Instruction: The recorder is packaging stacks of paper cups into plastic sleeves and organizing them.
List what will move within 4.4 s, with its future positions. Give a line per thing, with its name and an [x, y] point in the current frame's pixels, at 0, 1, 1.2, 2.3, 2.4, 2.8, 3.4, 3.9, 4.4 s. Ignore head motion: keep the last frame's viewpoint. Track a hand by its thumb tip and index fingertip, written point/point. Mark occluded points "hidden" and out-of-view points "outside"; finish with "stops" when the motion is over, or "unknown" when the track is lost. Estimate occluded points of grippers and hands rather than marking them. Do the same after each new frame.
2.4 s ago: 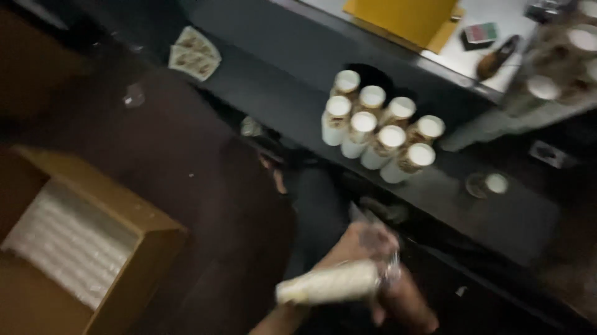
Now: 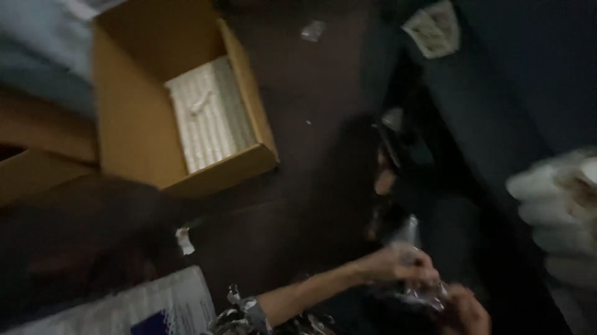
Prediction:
stack of printed paper cups: hidden [575, 287] [512, 296] [308, 195] [235, 124] hidden hidden hidden hidden
clear plastic sleeve: [418, 284] [539, 290] [483, 296] [303, 192] [235, 124] hidden hidden hidden hidden
clear plastic sleeve: hidden [495, 228] [482, 232] [298, 234] [268, 225] [411, 273] [429, 284] [417, 282] [400, 294]
left hand: [432, 286]/[428, 293] [549, 264]/[545, 261] [518, 265]/[523, 265] [284, 190]/[299, 186] [257, 182]/[271, 174] [420, 292]/[422, 244] [430, 270]/[438, 276] [438, 284]/[440, 285] [422, 286]/[414, 289]
right hand: [450, 298]/[445, 293] outside [563, 299]/[554, 292] [444, 266]/[436, 254] [443, 269]/[436, 256] [416, 273]/[416, 270] [450, 288]/[448, 283] [454, 284]/[448, 267] [429, 296]/[420, 302]

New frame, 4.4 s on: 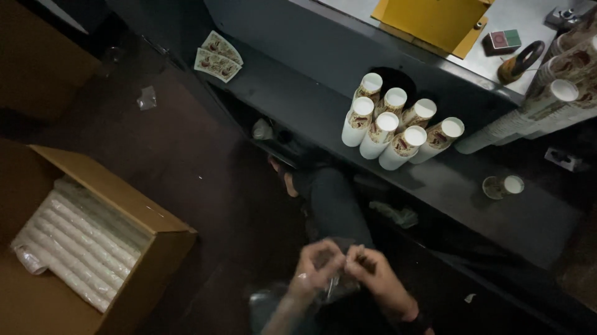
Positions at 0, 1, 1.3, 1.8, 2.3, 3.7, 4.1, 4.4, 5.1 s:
stack of printed paper cups: [402, 148] [395, 168] [410, 226] [326, 298] [303, 291] hidden hidden hidden hidden
clear plastic sleeve: [331, 277] [382, 172] [408, 232] [326, 289] [299, 287] hidden hidden hidden hidden
clear plastic sleeve: hidden hidden hidden hidden hidden [344, 261] [297, 267] [297, 276] [419, 122]
left hand: [341, 258]/[340, 264] [375, 168]/[375, 171] [396, 197]/[397, 197] [326, 270]/[327, 264] [273, 261]/[278, 256] [325, 242]/[336, 246] [334, 252]/[341, 253] [343, 261]/[341, 268] [428, 151]/[436, 149]
right hand: [349, 262]/[349, 271] [414, 166]/[418, 163] [422, 197]/[421, 193] [341, 266]/[329, 275] [328, 267]/[322, 249] [355, 243]/[348, 242] [363, 236]/[351, 241] [353, 264]/[353, 281] [469, 122]/[469, 124]

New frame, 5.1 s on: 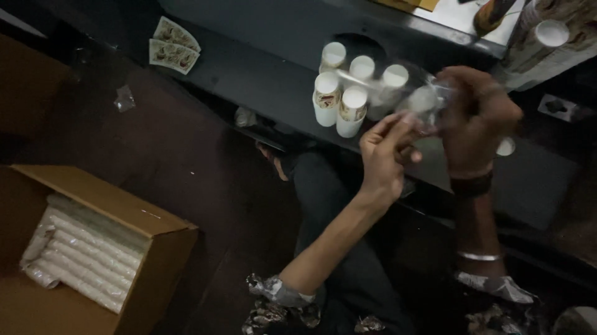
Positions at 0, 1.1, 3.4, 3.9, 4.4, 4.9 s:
stack of printed paper cups: [422, 104] [402, 131] hidden hidden hidden hidden
clear plastic sleeve: [396, 95] [386, 112] hidden hidden hidden hidden
stack of printed paper cups: hidden hidden hidden hidden [485, 183] [345, 226]
left hand: [409, 127]/[418, 123] [382, 132]/[388, 143] unknown
right hand: [451, 88]/[452, 90] [423, 115]/[422, 106] unknown

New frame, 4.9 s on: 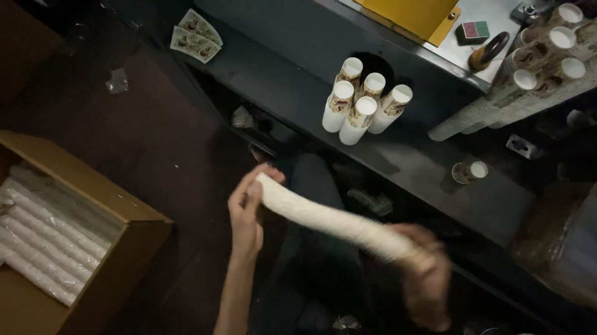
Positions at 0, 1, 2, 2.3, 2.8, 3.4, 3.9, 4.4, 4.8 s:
stack of printed paper cups: [343, 225] [441, 153] [413, 119] stops
stack of printed paper cups: hidden [363, 228] [362, 218] [363, 219] [408, 200] [476, 150] [437, 135] stops
short stack of paper cups: hidden hidden hidden hidden hidden [376, 216] [378, 216] [467, 191] [501, 161]
left hand: [258, 184]/[269, 168] [359, 235]/[374, 193] [354, 221]/[368, 188] [355, 223]/[369, 190] [359, 209]/[381, 207] [365, 212]/[379, 206] [365, 212]/[379, 208] [355, 202]/[382, 200] [367, 215]/[384, 208]
right hand: [407, 253]/[393, 226] [412, 176]/[427, 158] [421, 116]/[454, 95] [452, 99]/[477, 76] [433, 181]/[458, 159] [438, 169]/[486, 150] [414, 160]/[440, 146] [445, 187]/[464, 179] [471, 162]/[506, 154]

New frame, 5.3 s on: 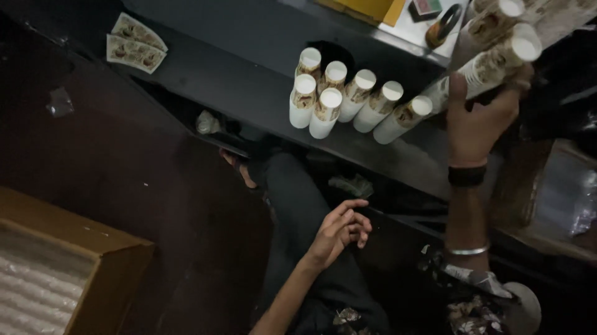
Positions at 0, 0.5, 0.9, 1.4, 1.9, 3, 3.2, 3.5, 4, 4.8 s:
tall stack of printed paper cups: [483, 71] [481, 135] [466, 128] [468, 120] [498, 104] [454, 148] stops
short stack of paper cups: hidden hidden hidden hidden hidden hidden hidden [500, 133] [502, 144] [475, 132]
right hand: [449, 87]/[515, 57] [420, 154]/[439, 143] [417, 149]/[452, 136] [420, 137]/[441, 133] [443, 124]/[478, 108] [432, 157]/[454, 148] [448, 149]/[487, 130] [475, 143]/[514, 124] [490, 146]/[528, 138] [454, 143]/[498, 128]

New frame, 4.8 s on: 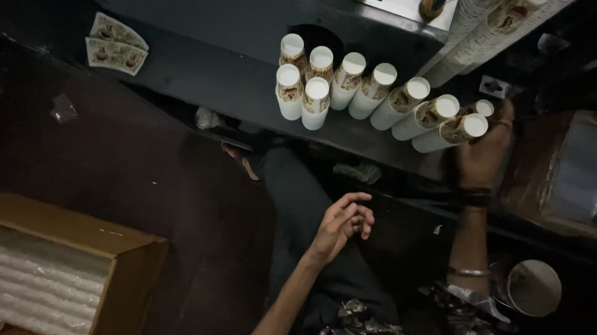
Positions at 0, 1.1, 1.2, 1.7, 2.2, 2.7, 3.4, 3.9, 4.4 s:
stack of printed paper cups: [424, 117] [424, 117] [424, 117] [424, 117] [424, 117] [424, 117] [424, 117] [403, 135] [368, 120]
tall stack of printed paper cups: [451, 133] [469, 138] [484, 140] [471, 159] [484, 155] [434, 148] [342, 109] stops
right hand: [457, 123]/[506, 102] [451, 143]/[484, 123] [463, 145]/[497, 125] [443, 165]/[473, 154] [445, 162]/[480, 145] [403, 159]/[445, 146] [378, 144]/[396, 132] [383, 149]/[419, 131] [409, 164]/[423, 150]

